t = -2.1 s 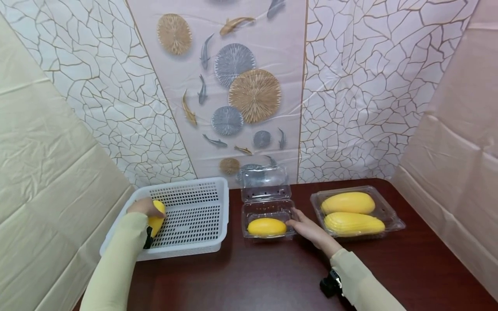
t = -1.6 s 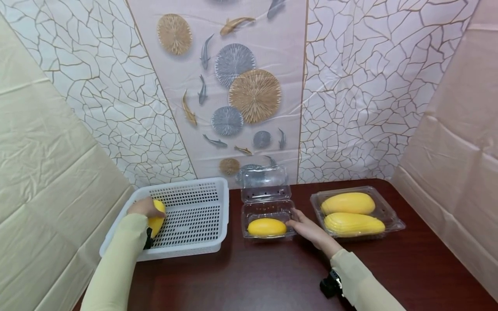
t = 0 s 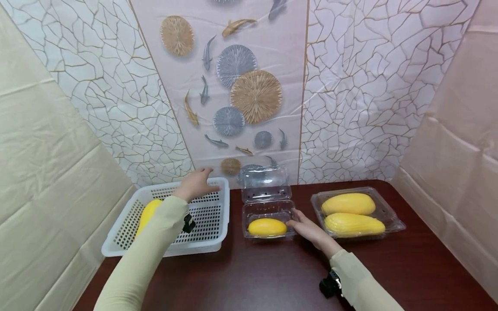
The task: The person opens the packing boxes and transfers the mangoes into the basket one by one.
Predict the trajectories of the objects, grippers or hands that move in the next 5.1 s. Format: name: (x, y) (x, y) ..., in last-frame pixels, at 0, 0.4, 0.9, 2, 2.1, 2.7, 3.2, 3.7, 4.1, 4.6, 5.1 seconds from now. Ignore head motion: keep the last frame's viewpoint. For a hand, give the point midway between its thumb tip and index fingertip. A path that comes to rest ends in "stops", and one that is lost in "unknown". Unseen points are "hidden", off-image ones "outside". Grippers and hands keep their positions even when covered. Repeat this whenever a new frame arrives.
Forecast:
small oval yellow mango: (267, 227) (267, 227) (267, 227) (268, 227) (268, 226) (269, 227) (270, 225) (272, 225) (272, 224) (269, 217) (268, 207)
left hand: (222, 177) (248, 181) (268, 197) (281, 222) (280, 222) (279, 222) (280, 224) (281, 221) (281, 221) (277, 218) (277, 207)

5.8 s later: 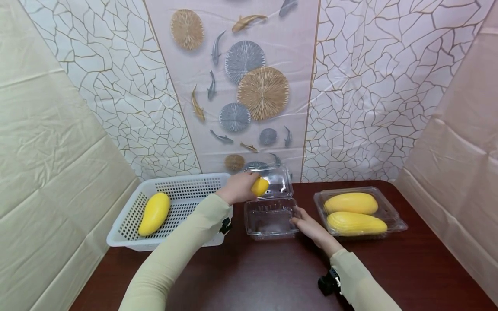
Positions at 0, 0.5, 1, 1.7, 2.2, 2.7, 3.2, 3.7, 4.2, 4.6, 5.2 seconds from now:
small oval yellow mango: (256, 187) (232, 180) (212, 181) (198, 193) (192, 200) stops
left hand: (264, 189) (240, 180) (220, 185) (207, 195) (201, 200) (200, 201) (199, 201) (198, 199) (201, 190) (212, 180) (243, 185)

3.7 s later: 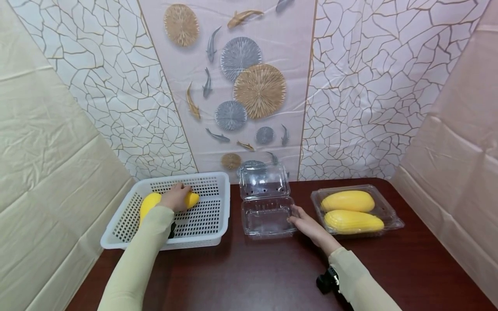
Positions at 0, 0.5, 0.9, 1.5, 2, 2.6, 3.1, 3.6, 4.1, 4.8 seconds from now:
small clear plastic clamshell box: (266, 204) (266, 204) (266, 204) (266, 204) (266, 204) (266, 204) (258, 209) (254, 213) stops
left hand: (195, 199) (197, 190) (208, 180) (240, 184) (263, 203) (263, 218) (258, 222) (253, 225) (261, 224) (282, 213)

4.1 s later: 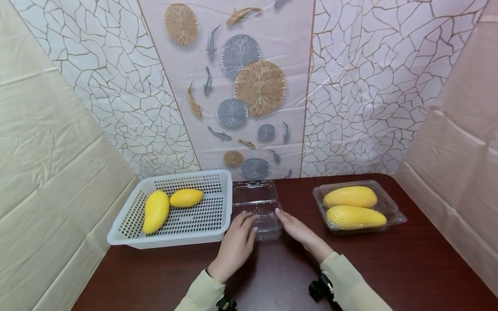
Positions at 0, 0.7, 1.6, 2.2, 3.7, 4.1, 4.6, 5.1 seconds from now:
large clear plastic clamshell box: (358, 206) (358, 206) (358, 206) (352, 207) (337, 207) stops
left hand: (262, 220) (283, 209) (320, 215) (322, 218) (316, 221) (312, 224) stops
right hand: (284, 208) (306, 191) (394, 195) (388, 203) (370, 204) (367, 205) (368, 204) (360, 200)

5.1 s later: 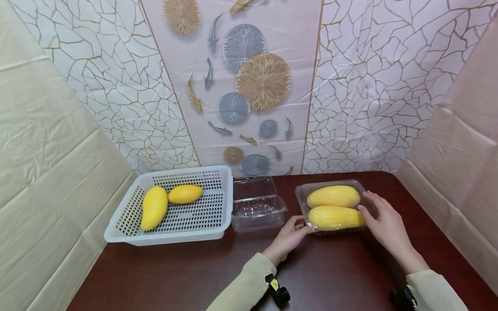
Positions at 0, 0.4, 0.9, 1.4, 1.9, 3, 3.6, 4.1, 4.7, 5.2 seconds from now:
right hand: (364, 199) (333, 212) (324, 218) (331, 217) (340, 216) (340, 213) (341, 212) (348, 213) (368, 209) (367, 209)

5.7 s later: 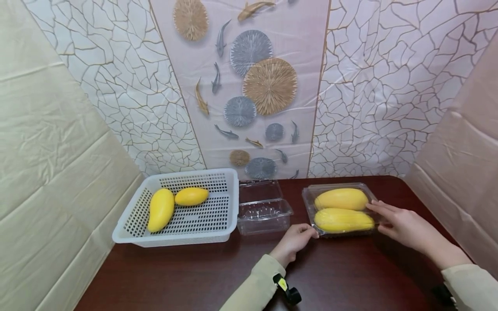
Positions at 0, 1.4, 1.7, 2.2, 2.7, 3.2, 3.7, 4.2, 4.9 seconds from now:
right hand: (376, 216) (376, 214) (381, 213) (386, 194) (386, 177) (378, 182) (375, 186) (375, 192) (375, 194)

